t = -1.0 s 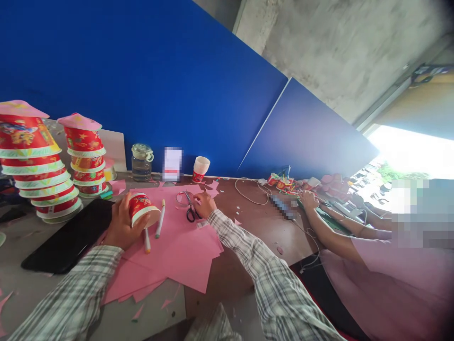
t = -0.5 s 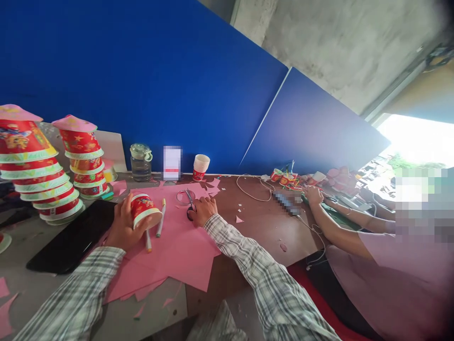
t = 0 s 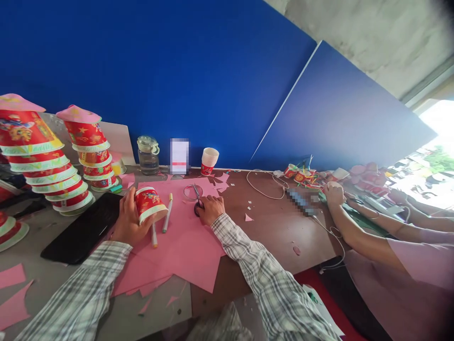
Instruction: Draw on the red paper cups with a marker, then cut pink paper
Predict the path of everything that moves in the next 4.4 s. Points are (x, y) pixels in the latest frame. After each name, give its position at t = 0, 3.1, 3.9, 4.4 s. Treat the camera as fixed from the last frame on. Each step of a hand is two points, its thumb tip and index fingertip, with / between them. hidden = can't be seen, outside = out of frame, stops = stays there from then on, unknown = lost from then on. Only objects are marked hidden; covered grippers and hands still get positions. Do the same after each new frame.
red patterned paper cup: (150, 206) (161, 208) stops
pink paper circle: hidden (131, 180) (141, 221) hidden
left hand: (156, 215)/(133, 188) (128, 188)/(129, 180) (136, 189)/(139, 184) unknown

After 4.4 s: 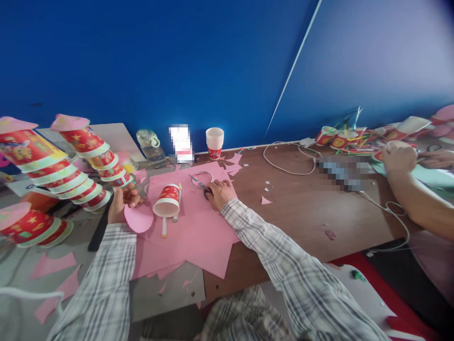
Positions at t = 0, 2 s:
red patterned paper cup: (167, 201) (135, 182)
right hand: (207, 194)/(207, 189) (198, 200)/(195, 197)

